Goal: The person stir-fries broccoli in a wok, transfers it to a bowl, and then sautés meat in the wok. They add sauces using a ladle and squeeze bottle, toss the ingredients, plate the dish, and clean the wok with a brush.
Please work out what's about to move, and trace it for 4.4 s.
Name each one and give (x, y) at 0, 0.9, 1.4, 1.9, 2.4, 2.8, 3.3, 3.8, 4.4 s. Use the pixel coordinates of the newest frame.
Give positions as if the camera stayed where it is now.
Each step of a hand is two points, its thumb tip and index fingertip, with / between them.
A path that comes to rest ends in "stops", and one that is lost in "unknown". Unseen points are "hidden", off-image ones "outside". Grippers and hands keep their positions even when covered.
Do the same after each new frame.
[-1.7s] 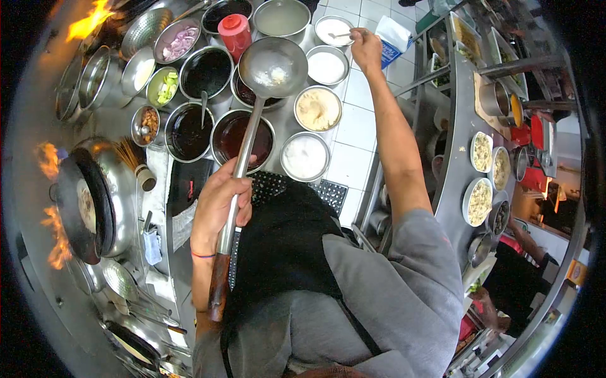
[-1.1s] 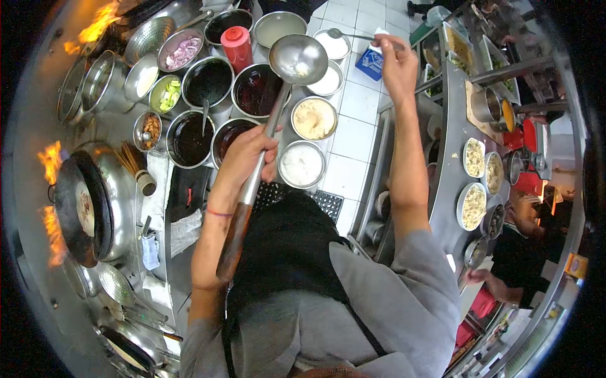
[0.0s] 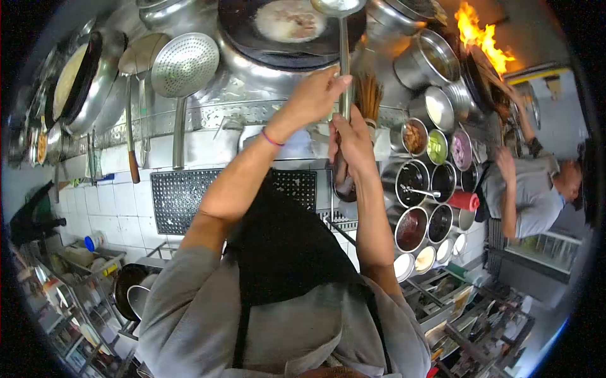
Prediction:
long steel ladle with wooden handle: (345, 71) (322, 39) (318, 40) (316, 49) (312, 46) (326, 52) (327, 52) (379, 96) (417, 269)
left hand: (343, 84)/(344, 75) (300, 62)/(287, 71) (298, 62)/(289, 68) (305, 64)/(296, 69) (302, 64)/(291, 71) (303, 52)/(293, 60) (303, 50)/(293, 56) (310, 42)/(303, 40) (458, 209)/(468, 189)
right hand: (338, 120)/(333, 111) (352, 92)/(358, 69) (353, 90)/(358, 68) (341, 82)/(334, 85) (331, 85)/(333, 75) (334, 111)/(341, 95) (331, 114)/(341, 99) (351, 169)/(355, 158) (364, 304)/(371, 297)

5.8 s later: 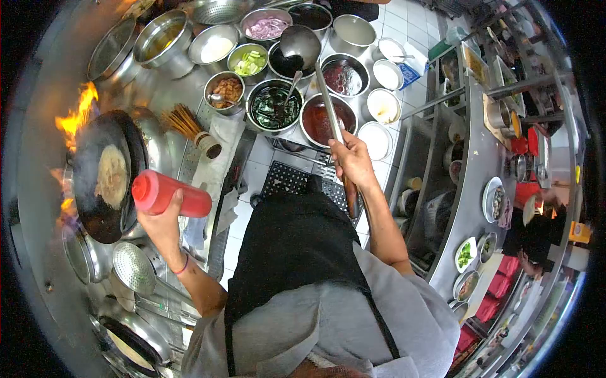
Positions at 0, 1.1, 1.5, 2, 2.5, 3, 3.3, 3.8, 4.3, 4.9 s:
long steel ladle with wooden handle: (324, 94) (123, 162) (118, 202) (134, 179) (301, 58) (326, 49) (329, 51) (332, 47) (243, 55) (105, 183)
red squeeze bottle: (171, 196) (110, 292) (91, 226) (96, 256) (132, 277) (138, 276) (141, 276) (143, 276) (132, 279) (145, 299)
left hand: (180, 191)/(157, 180) (106, 277)/(90, 282) (94, 209)/(90, 204) (88, 242)/(76, 239) (119, 269)/(104, 278) (123, 267)/(108, 277) (126, 267)/(111, 276) (131, 268)/(115, 276) (126, 271)/(115, 281) (140, 291)/(130, 300)
right hand: (332, 141)/(328, 141) (152, 202)/(145, 185) (139, 221)/(143, 221) (173, 200)/(162, 185) (297, 109)/(294, 105) (324, 76)/(322, 82) (327, 76)/(326, 81) (329, 76)/(330, 80) (273, 113)/(270, 110) (121, 192)/(123, 188)

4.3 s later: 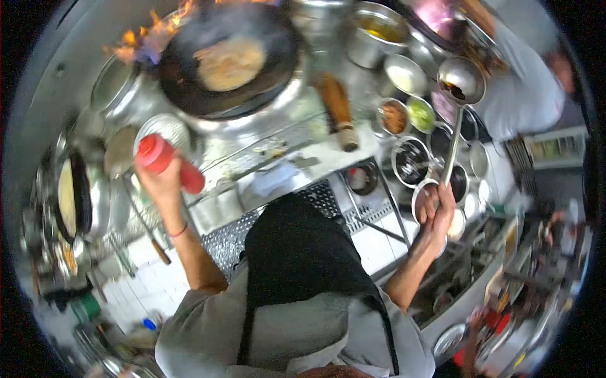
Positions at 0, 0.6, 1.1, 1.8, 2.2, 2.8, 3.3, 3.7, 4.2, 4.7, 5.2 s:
long steel ladle with wooden handle: (456, 132) (237, 62) (253, 84) (279, 84) stops
red squeeze bottle: (169, 163) (159, 191) (162, 200) (396, 162) (485, 150) (471, 152) stops
handful of chopped green vegetables: hidden hidden hidden hidden hidden (406, 117) (414, 121) (340, 45) (247, 66) stops
left hand: (177, 153)/(150, 146) (166, 182)/(140, 177) (169, 193)/(140, 187) (355, 179)/(321, 100) (338, 146)/(338, 140) (334, 163)/(332, 155) (290, 179)/(290, 173) (246, 180)/(248, 174) (198, 221)/(198, 216) (203, 207)/(204, 201) (183, 220)/(184, 215)
right hand: (442, 184)/(439, 178) (253, 88)/(253, 86) (280, 111)/(275, 90) (374, 184)/(406, 135) (476, 141)/(494, 152) (415, 120)/(417, 111) (413, 117)/(416, 119) (336, 44)/(334, 41) (403, 118)/(403, 117) (388, 128)/(386, 125) (387, 96)/(388, 95)

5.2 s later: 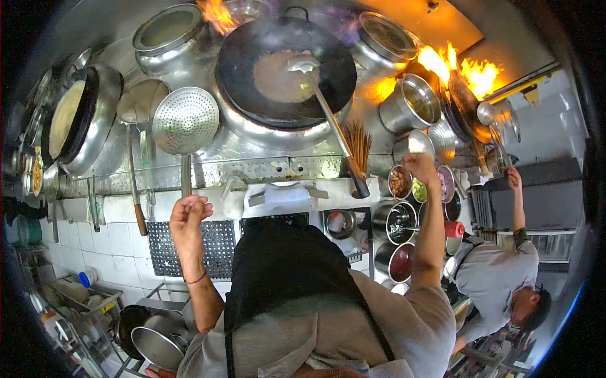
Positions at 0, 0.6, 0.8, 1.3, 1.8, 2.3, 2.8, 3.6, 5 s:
long steel ladle with wooden handle: (326, 112) (323, 108) (334, 92) (321, 115) (333, 109) (336, 97) (316, 118) (303, 116) (358, 93)
black stir-fry wok: (286, 70) (286, 70) (285, 71) (287, 76) (285, 86) (286, 80) (286, 84) (284, 84) (284, 74)
left hand: (196, 201)/(198, 197) (282, 153)/(275, 141) (292, 123)/(284, 120) (300, 126)/(287, 129) (305, 138)/(291, 142) (302, 136)/(290, 139) (304, 141)/(291, 145) (304, 142)/(293, 146) (305, 126)/(293, 130)
right hand: (403, 163)/(404, 162) (328, 141)/(334, 126) (325, 116)/(329, 109) (340, 157)/(336, 143) (356, 147)/(351, 146) (351, 135)/(347, 123) (344, 135)/(326, 136) (332, 159)/(327, 138) (353, 158)/(362, 135)

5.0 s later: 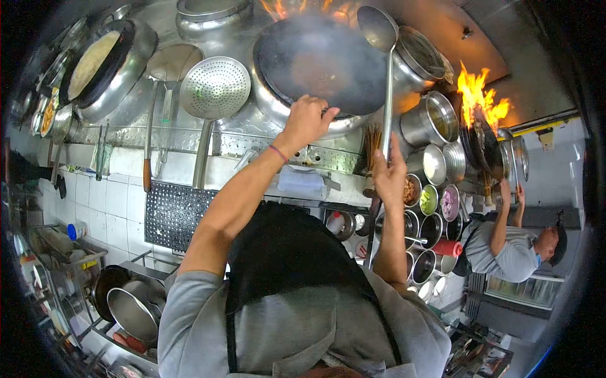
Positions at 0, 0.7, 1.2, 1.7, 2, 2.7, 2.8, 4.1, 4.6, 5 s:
long steel ladle with wooden handle: (389, 94) (365, 124) (291, 50) (216, 21) (210, 9) (216, 42) (215, 55) (433, 183) (428, 197) (427, 195)
mesh skimmer with green-tipped handle: (171, 83) (171, 83) (171, 83) (166, 85) (156, 93) (149, 107) stops
left hand: (336, 113)/(324, 115) (330, 116)/(323, 108) (191, 135)/(188, 122) (163, 134)/(156, 124) (152, 149)/(142, 140) (134, 167)/(128, 158) (135, 168)/(128, 157) (350, 141)/(356, 124) (412, 166)/(420, 162) (409, 170)/(420, 167)
right hand: (375, 153)/(387, 133) (356, 165)/(357, 153) (302, 95)/(303, 94) (213, 17)/(213, 19) (222, 9)/(222, 10) (229, 81)/(238, 58) (234, 101)/(243, 80) (404, 223)/(414, 217) (409, 226)/(419, 220) (407, 219)/(418, 214)

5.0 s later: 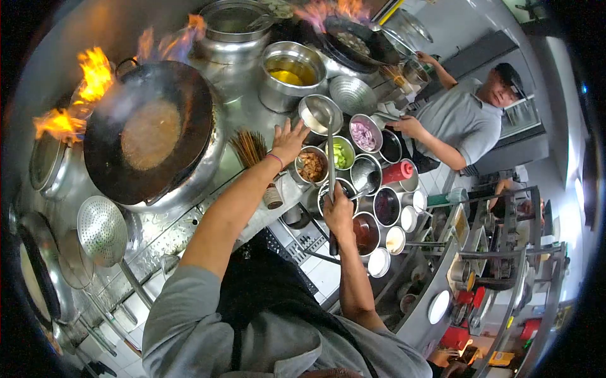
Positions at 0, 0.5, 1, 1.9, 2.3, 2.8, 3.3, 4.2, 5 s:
long steel ladle with wooden handle: (330, 159) (331, 157) (336, 158) (355, 150) (309, 151) (170, 137) (181, 154) (198, 179) (174, 157)
left hand: (298, 143)/(308, 129) (297, 142)/(308, 129) (295, 143)/(309, 128) (231, 250)/(219, 226) (176, 233)/(172, 216) (170, 189)/(167, 190) (183, 209)/(180, 213) (168, 202)/(166, 206) (179, 222)/(176, 227)
right hand: (328, 198)/(336, 183) (328, 198)/(336, 183) (333, 196)/(339, 183) (359, 184)/(356, 185) (343, 198)/(337, 196) (191, 162)/(193, 152) (232, 182)/(220, 160) (274, 201)/(258, 180) (230, 186)/(217, 166)

